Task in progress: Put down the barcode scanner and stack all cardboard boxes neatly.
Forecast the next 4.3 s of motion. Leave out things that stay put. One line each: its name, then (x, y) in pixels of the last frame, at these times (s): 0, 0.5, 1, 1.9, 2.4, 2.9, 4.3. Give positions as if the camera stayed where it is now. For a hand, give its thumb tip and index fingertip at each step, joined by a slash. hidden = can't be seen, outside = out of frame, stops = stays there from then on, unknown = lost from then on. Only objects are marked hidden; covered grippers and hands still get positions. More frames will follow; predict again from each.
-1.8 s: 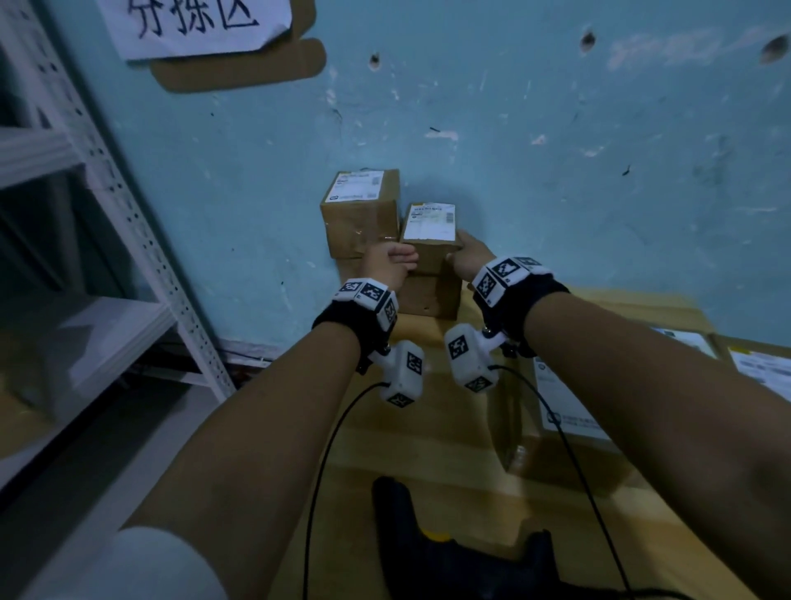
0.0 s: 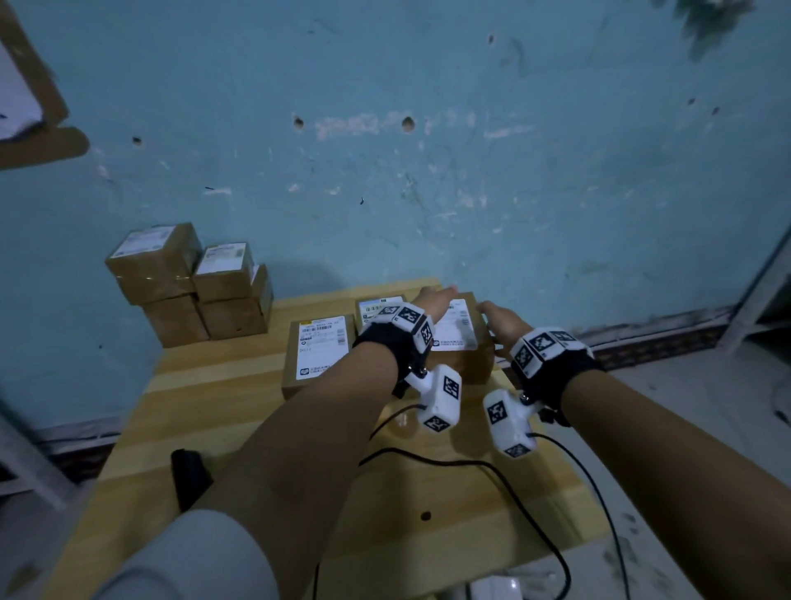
low cardboard box with white label: (459, 334) (462, 334) (445, 277) (294, 270) (295, 296) (286, 294) (274, 305)
right hand: (477, 308)/(471, 319) (477, 301)/(466, 316) (454, 239)/(454, 260) (293, 240)/(289, 252) (291, 271)/(286, 279) (293, 271)/(293, 275) (399, 306)/(407, 321)

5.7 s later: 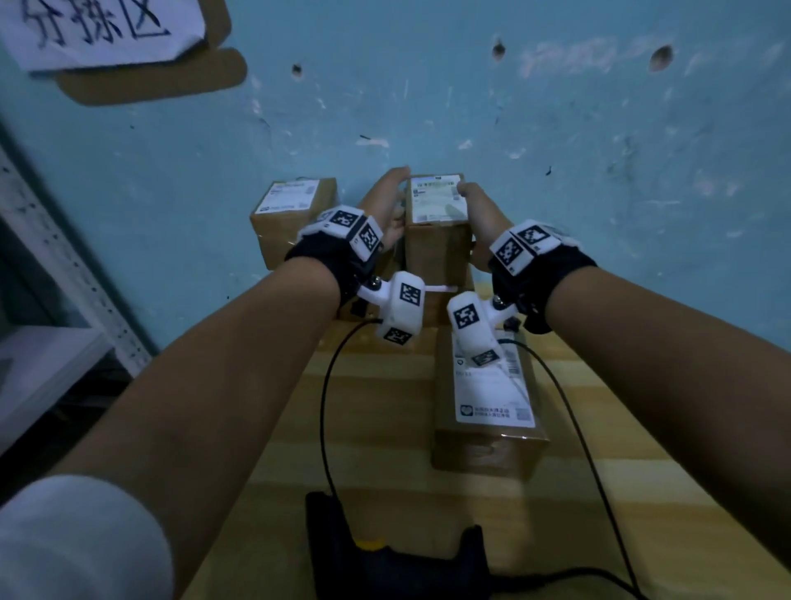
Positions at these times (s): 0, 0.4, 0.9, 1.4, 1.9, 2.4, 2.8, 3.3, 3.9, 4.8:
large cardboard box with white and yellow label: (488, 402) (488, 402) (488, 402) (482, 411) (424, 370) (395, 326) (382, 279) (367, 154) (356, 172) (365, 203)
left hand: (411, 176)/(425, 202) (416, 181)/(416, 198) (430, 277)/(420, 295) (460, 357)/(478, 389) (381, 342)/(404, 363) (363, 366)/(360, 296) (352, 308)/(345, 247) (345, 169)/(339, 124) (337, 168)/(331, 138) (347, 204)/(333, 182)
right hand: (455, 190)/(439, 206) (459, 194)/(440, 207) (534, 292)/(536, 308) (505, 357)/(487, 377) (434, 347)/(453, 334) (391, 365)/(417, 312) (392, 326)/(406, 270) (381, 159)/(404, 118) (364, 168)/(379, 143) (370, 198)/(382, 169)

